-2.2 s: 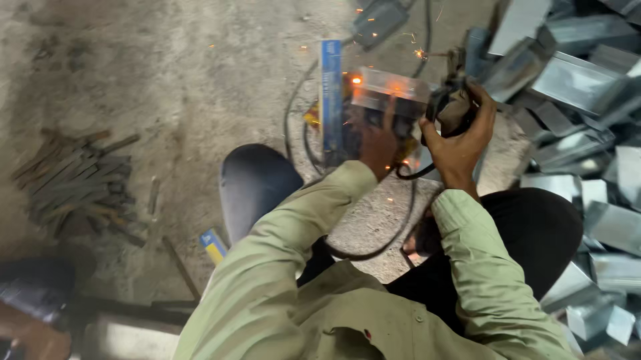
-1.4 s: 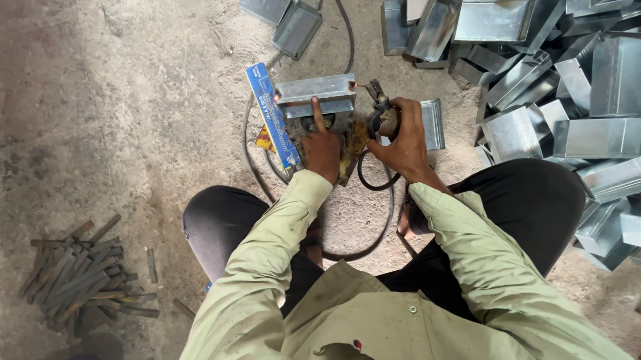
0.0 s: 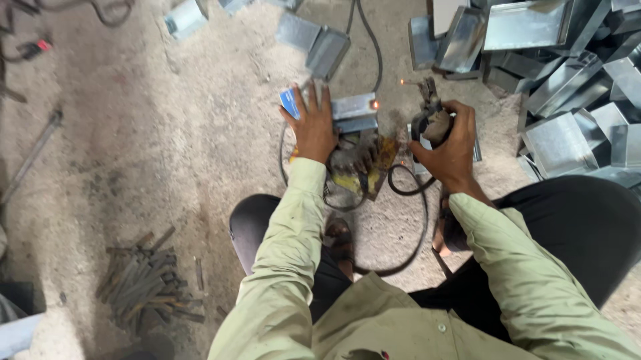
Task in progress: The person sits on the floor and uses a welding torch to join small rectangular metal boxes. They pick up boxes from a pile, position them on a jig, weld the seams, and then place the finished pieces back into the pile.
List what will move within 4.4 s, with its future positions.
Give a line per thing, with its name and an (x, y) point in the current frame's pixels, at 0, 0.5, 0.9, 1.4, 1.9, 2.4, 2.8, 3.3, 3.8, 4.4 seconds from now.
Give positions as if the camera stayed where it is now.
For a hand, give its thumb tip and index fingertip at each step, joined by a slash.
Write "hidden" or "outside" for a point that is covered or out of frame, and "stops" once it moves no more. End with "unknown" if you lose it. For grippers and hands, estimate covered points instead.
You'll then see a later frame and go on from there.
welding electrode holder: (433, 122) (462, 120) (483, 118) (509, 111) (605, 100) (598, 99) (573, 104) (500, 128) (392, 133) (381, 129)
small rectangular metal box: (346, 113) (343, 158) (345, 165) (352, 142) hidden hidden hidden hidden hidden hidden
small rectangular metal box: (421, 160) (421, 160) (421, 160) (421, 160) (421, 160) (421, 153) (427, 151) (392, 129) (327, 126) (326, 120)
left hand: (334, 131)/(327, 86) (319, 130)/(320, 128) (331, 166)/(320, 153) (333, 138)/(328, 132) (419, 131)/(417, 116) (421, 179)/(406, 170) (426, 169)/(416, 166) (367, 147)/(365, 131) (309, 138)/(318, 119) (329, 142)/(325, 120)
right hand: (412, 140)/(443, 105) (435, 137)/(478, 104) (454, 125)/(503, 96) (480, 122)/(533, 98) outside/(600, 79) (640, 91)/(609, 78) (608, 98)/(577, 87) (524, 113)/(506, 108) (377, 149)/(404, 115) (368, 148)/(385, 110)

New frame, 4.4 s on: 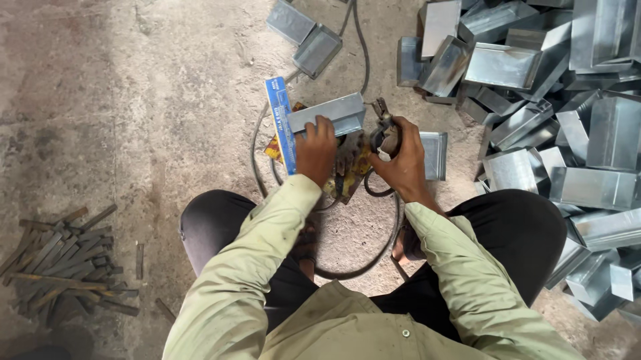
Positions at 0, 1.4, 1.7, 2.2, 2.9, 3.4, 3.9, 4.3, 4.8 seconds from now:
welding electrode holder: (386, 135) (385, 136) (387, 136) (397, 129) (384, 136) (398, 140) (380, 131) (410, 131) (387, 134)
left hand: (324, 140)/(323, 116) (336, 159)/(333, 147) (335, 159)/(333, 147) (335, 158)/(332, 147) stops
right hand: (369, 152)/(393, 116) (370, 154)/(393, 117) (374, 153)/(398, 117) (381, 147)/(409, 115) (372, 154)/(392, 118) (391, 140)/(410, 118) (375, 154)/(384, 121) (397, 132)/(420, 110) (376, 152)/(394, 119)

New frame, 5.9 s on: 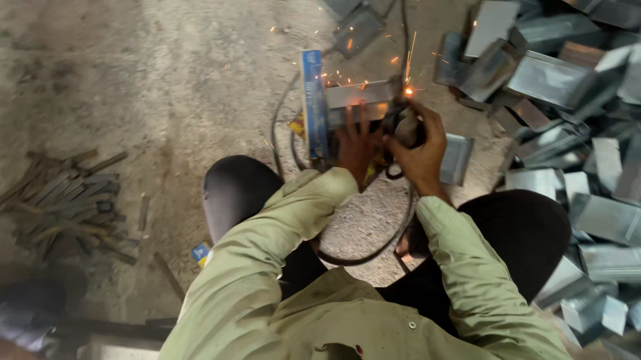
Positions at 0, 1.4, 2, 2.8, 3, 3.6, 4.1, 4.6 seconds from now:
welding electrode holder: (402, 122) (449, 102) (495, 125) (420, 134) (411, 131) (410, 124) (431, 107) (348, 113)
left hand: (376, 137)/(381, 115) (372, 135)/(363, 111) (348, 80)/(350, 70) (340, 98)/(353, 86) (344, 87)/(353, 69) (310, 61)/(310, 46) (285, 49)/(282, 27) (241, 44)/(228, 25)
right hand: (389, 136)/(413, 100) (462, 96)/(461, 81) (527, 121)/(493, 113) (398, 145)/(436, 122) (391, 145)/(426, 120) (388, 141)/(424, 114) (409, 120)/(445, 96) (341, 137)/(360, 99)

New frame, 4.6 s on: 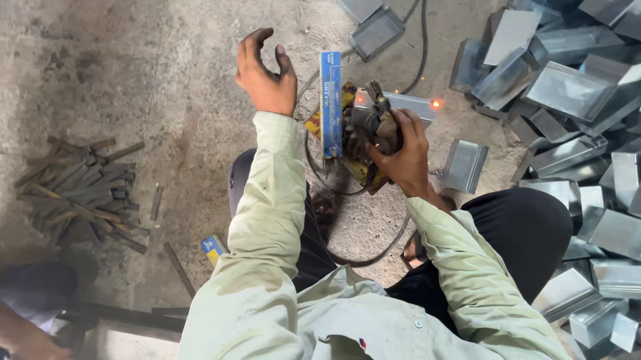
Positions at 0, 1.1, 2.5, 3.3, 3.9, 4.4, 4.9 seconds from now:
welding electrode holder: (379, 122) (375, 124) outside outside (606, 119) (475, 128) (455, 120)
small rectangular metal box: (465, 166) (465, 166) (465, 166) (471, 157) (445, 70) (400, 105) (398, 88)
right hand: (369, 146)/(392, 109) (365, 143)/(381, 106) outside outside (640, 110)/(616, 100) (457, 129)/(484, 120) (432, 138)/(471, 108)

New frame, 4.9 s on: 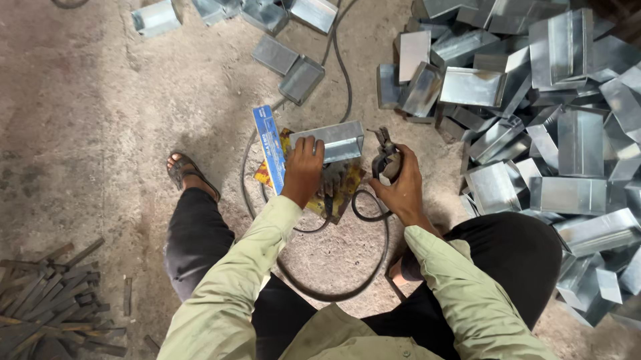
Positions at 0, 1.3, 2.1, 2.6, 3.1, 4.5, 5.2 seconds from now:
welding electrode holder: (387, 160) (385, 156) (370, 157) (360, 158) (310, 166) (351, 146) (402, 140)
small rectangular metal box: (329, 143) (329, 139) (323, 141) (319, 143) (307, 146) (307, 146) (322, 153)
left hand: (313, 162)/(319, 144) (327, 178)/(328, 160) (327, 174)/(328, 157) (310, 152)/(304, 135) (205, 113)/(209, 106) (228, 113)/(224, 102) (317, 135)/(319, 129)
right hand: (372, 179)/(397, 146) (372, 175)/(392, 140) (370, 173)/(395, 138) (346, 177)/(367, 144) (306, 187)/(314, 153) (336, 164)/(359, 133) (385, 151)/(414, 129)

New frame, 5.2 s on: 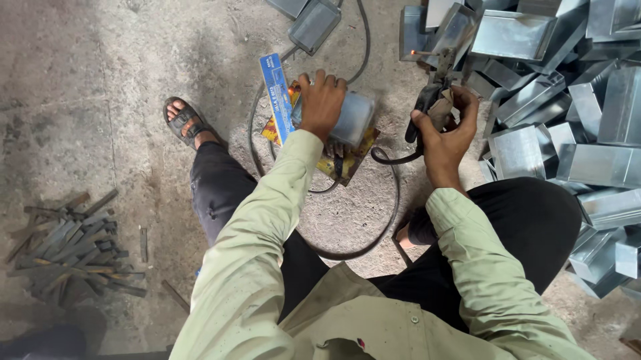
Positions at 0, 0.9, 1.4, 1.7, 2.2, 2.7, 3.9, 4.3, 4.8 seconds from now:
welding electrode holder: (435, 102) (402, 125) (401, 124) (402, 125) (438, 104) (351, 109) (335, 117) (365, 103) (407, 82)
small rectangular metal box: (343, 116) (345, 103) (339, 103) (339, 103) (339, 103) (339, 103) (339, 103) (336, 107) (332, 113)
left hand: (336, 96)/(339, 88) (335, 92)/(349, 78) (293, 56)/(302, 35) (288, 52)/(296, 33) (274, 50)/(281, 28) (239, 53)/(236, 30) (231, 63)/(222, 42) (241, 69)/(230, 44) (324, 112)/(325, 74)
right hand: (414, 115)/(450, 89) (383, 141)/(418, 115) (383, 143)/(406, 116) (385, 140)/(410, 112) (421, 116)/(445, 95) (349, 127)/(359, 89) (335, 131)/(337, 100) (344, 129)/(347, 97) (398, 103)/(424, 69)

